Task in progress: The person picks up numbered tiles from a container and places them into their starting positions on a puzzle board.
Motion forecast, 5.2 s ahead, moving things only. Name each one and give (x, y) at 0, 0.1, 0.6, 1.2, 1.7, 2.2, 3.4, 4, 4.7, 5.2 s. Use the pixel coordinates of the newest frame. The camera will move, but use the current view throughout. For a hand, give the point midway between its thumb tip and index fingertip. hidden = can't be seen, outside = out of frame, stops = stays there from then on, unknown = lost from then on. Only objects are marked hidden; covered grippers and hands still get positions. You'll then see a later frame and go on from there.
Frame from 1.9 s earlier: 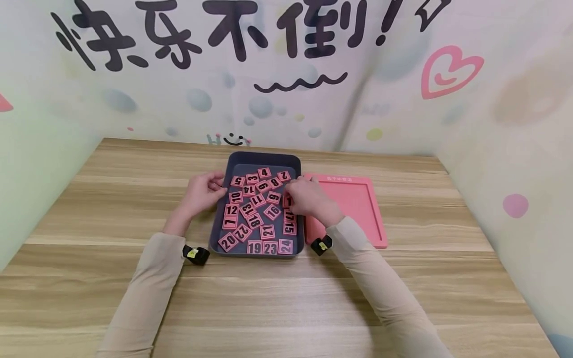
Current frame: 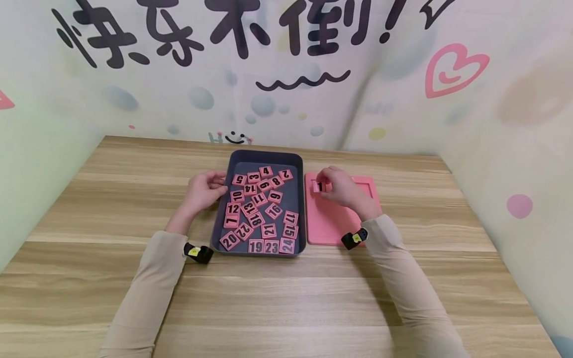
pink number 2 tile: (286, 174) (286, 174) (286, 174) (286, 174) (286, 174) (284, 175) (281, 174) (284, 170) (314, 174) (332, 183)
right hand: (318, 187) (319, 188) (316, 187) (317, 182) (292, 166) (278, 168) (279, 176) (280, 171) (308, 174) (328, 184)

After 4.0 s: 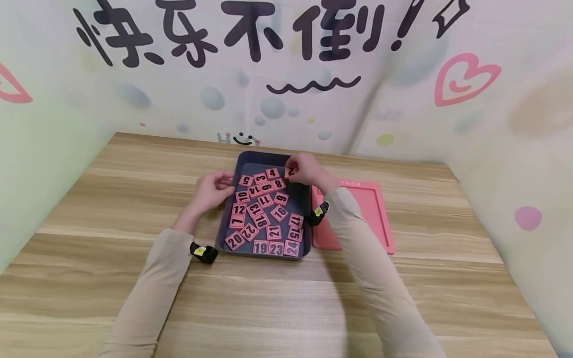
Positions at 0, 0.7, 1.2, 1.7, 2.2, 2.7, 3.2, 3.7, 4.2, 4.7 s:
pink number 2 tile: (291, 172) (321, 177) (338, 187) (342, 193) (342, 197) (341, 195) (336, 189) stops
right hand: (287, 173) (315, 177) (335, 187) (338, 194) (343, 198) (345, 201) (345, 194) (343, 194) (320, 172) (280, 166)

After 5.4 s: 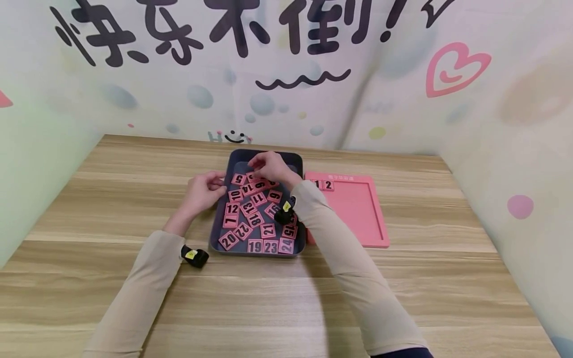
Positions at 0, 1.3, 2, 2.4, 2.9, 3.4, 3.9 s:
pink number 3 tile: (252, 177) (255, 169) (266, 166) (288, 168) (323, 178) (338, 189) (345, 194)
right hand: (250, 170) (253, 169) (264, 165) (287, 169) (321, 178) (339, 189) (344, 195)

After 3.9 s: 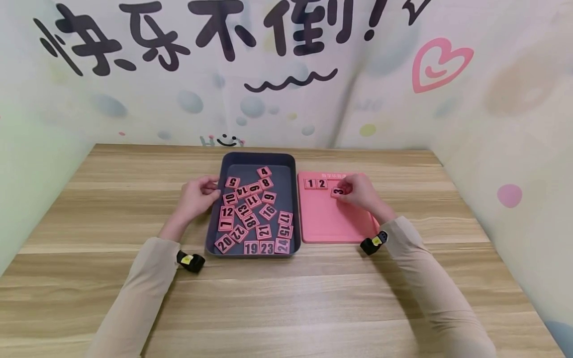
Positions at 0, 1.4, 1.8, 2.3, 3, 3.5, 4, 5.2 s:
right hand: (336, 193) (338, 190) (337, 185) (305, 161) (268, 155) (261, 161) (264, 167) (263, 170)

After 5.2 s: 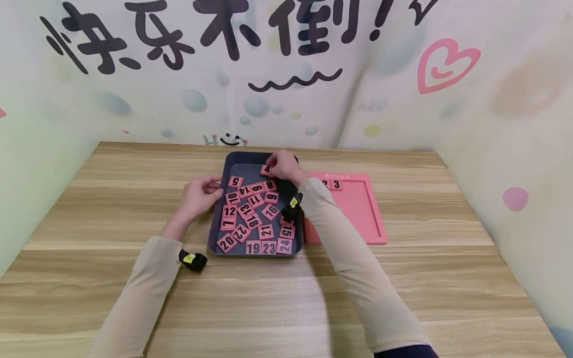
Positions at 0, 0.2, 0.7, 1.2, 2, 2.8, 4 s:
pink number 4 tile: (267, 170) (268, 168) (277, 165) (303, 168) (345, 180) (350, 183) (347, 183)
right hand: (266, 169) (266, 168) (277, 165) (301, 169) (342, 181) (350, 185) (340, 175)

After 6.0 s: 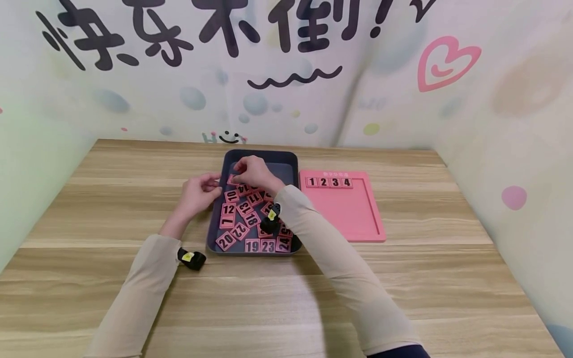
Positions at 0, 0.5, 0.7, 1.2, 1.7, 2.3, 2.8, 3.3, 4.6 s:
pink number 5 tile: (234, 180) (234, 180) (235, 180) (235, 178) (242, 167) (282, 172) (322, 182) (341, 193) (343, 198)
right hand: (233, 175) (234, 178) (234, 181) (235, 181) (242, 172) (281, 174) (320, 185) (339, 196) (344, 200)

